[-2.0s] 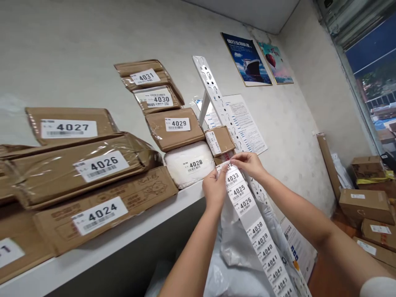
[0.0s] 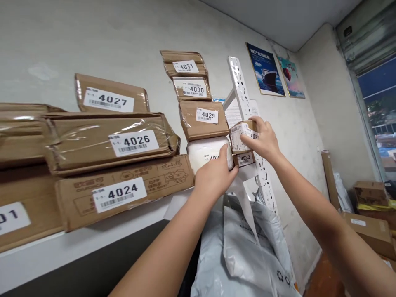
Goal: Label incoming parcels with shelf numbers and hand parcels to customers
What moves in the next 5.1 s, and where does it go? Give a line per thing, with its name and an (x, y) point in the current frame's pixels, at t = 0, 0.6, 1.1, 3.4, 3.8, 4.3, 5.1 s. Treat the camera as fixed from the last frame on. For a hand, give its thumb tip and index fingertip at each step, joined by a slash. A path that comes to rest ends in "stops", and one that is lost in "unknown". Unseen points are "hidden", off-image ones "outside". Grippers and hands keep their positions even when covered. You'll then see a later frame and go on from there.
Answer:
strip of numbered labels: (246, 208) (263, 229) hidden outside outside outside outside
small cardboard box with shipping label: (243, 136) (246, 140) (254, 137) hidden hidden hidden hidden
left hand: (235, 166)/(226, 146) (251, 181)/(241, 178) (263, 198)/(251, 191) unknown
right hand: (241, 136)/(248, 121) (250, 139)/(253, 121) (263, 135)/(263, 119) outside outside outside outside

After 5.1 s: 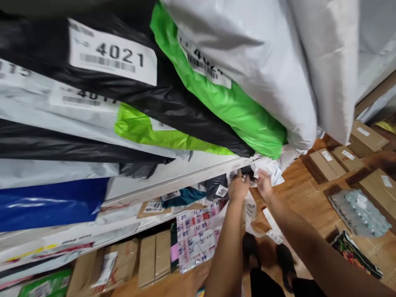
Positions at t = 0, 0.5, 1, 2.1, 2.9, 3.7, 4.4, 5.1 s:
strip of numbered labels: (250, 210) (255, 221) (253, 217) (245, 210) (259, 207) (253, 211) (238, 204) (238, 190)
number sticker 4025: (262, 172) (265, 174) (263, 177) (233, 177) (234, 172) (234, 172) (232, 175) hidden
number sticker 4026: hidden hidden hidden hidden (255, 200) (258, 187) hidden hidden
left hand: (247, 178)/(240, 171) (245, 177)/(235, 175) (233, 176)/(233, 178) (226, 186)/(228, 177) (250, 201)/(251, 196) (243, 191)/(244, 207) (230, 185)/(227, 177) (233, 169)/(234, 170)
right hand: (255, 171)/(256, 174) (265, 171)/(267, 173) (260, 172)/(260, 177) (237, 190)/(228, 181) (257, 199)/(257, 190) (262, 186)/(261, 187) (231, 180)/(235, 168) (244, 178)/(240, 171)

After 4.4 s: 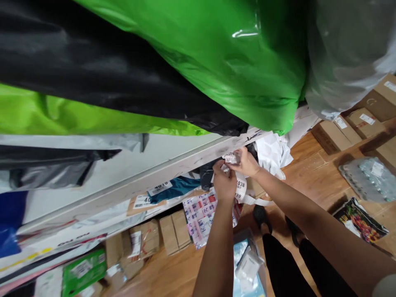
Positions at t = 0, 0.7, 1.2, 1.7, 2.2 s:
strip of numbered labels: (241, 189) (238, 175) (238, 180) (237, 185) (242, 175)
clear plastic parcel with black contents: (238, 158) (242, 157) (246, 150) (244, 158) (236, 154)
left hand: (228, 169)/(223, 159) (229, 150)/(230, 152) unknown
right hand: (229, 163)/(231, 148) (244, 159)/(239, 151) (236, 163)/(233, 152) (251, 171)/(251, 157) (237, 150)/(241, 155)

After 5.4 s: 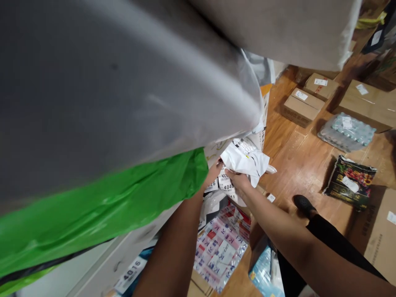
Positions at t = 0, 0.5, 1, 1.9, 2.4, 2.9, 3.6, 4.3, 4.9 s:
strip of numbered labels: hidden (241, 200) (268, 192) (268, 191) (270, 199) (246, 192) (261, 197) (261, 212) (253, 203)
clear plastic parcel with black contents: (212, 195) (212, 195) (212, 195) (212, 195) (212, 195) (199, 192) (204, 187) (204, 192) (202, 192)
crumpled white mailer bag: (245, 159) (241, 161) (244, 160) (244, 160) (250, 154) (236, 153) (240, 158) (236, 165) (236, 165)
left hand: (220, 163)/(225, 161) (220, 164)/(224, 165) (261, 182)/(260, 182) (260, 181)/(261, 183) (253, 157)/(242, 138) (216, 172)/(204, 166) (217, 174)/(219, 178) (217, 195)/(209, 189) (212, 192)/(213, 181)

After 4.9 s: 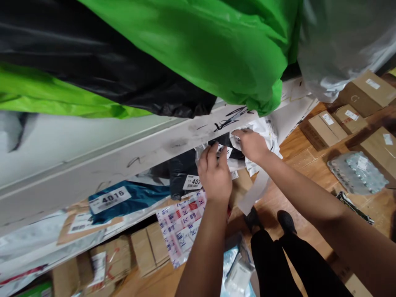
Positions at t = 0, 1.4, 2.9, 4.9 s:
strip of numbered labels: (254, 191) (262, 190) (244, 191) (243, 190)
number sticker 4026: (225, 152) hidden (215, 151) hidden
clear plastic parcel with black contents: (219, 150) (224, 154) (221, 153) (207, 160)
left hand: (223, 159)/(229, 149) (230, 137)/(229, 140) (208, 156)/(208, 158) (215, 155)/(192, 148)
right hand: (243, 141)/(232, 136) (248, 155)/(247, 160) (235, 156)/(230, 139) (213, 150)/(219, 130)

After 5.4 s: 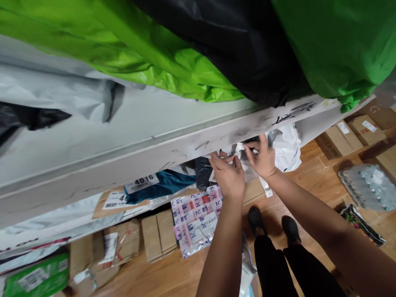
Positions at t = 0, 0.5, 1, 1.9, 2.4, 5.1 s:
strip of numbered labels: (265, 186) (268, 187) (271, 188) (252, 182) (252, 182) hidden
left hand: (234, 157)/(217, 146) (236, 146)/(233, 146) (232, 150)/(229, 149) (237, 149)/(230, 140) (237, 154)/(236, 149) unknown
right hand: (245, 146)/(257, 124) (241, 156)/(254, 130) (237, 150)/(237, 133) (240, 151)/(236, 137) (241, 149)/(236, 140) unknown

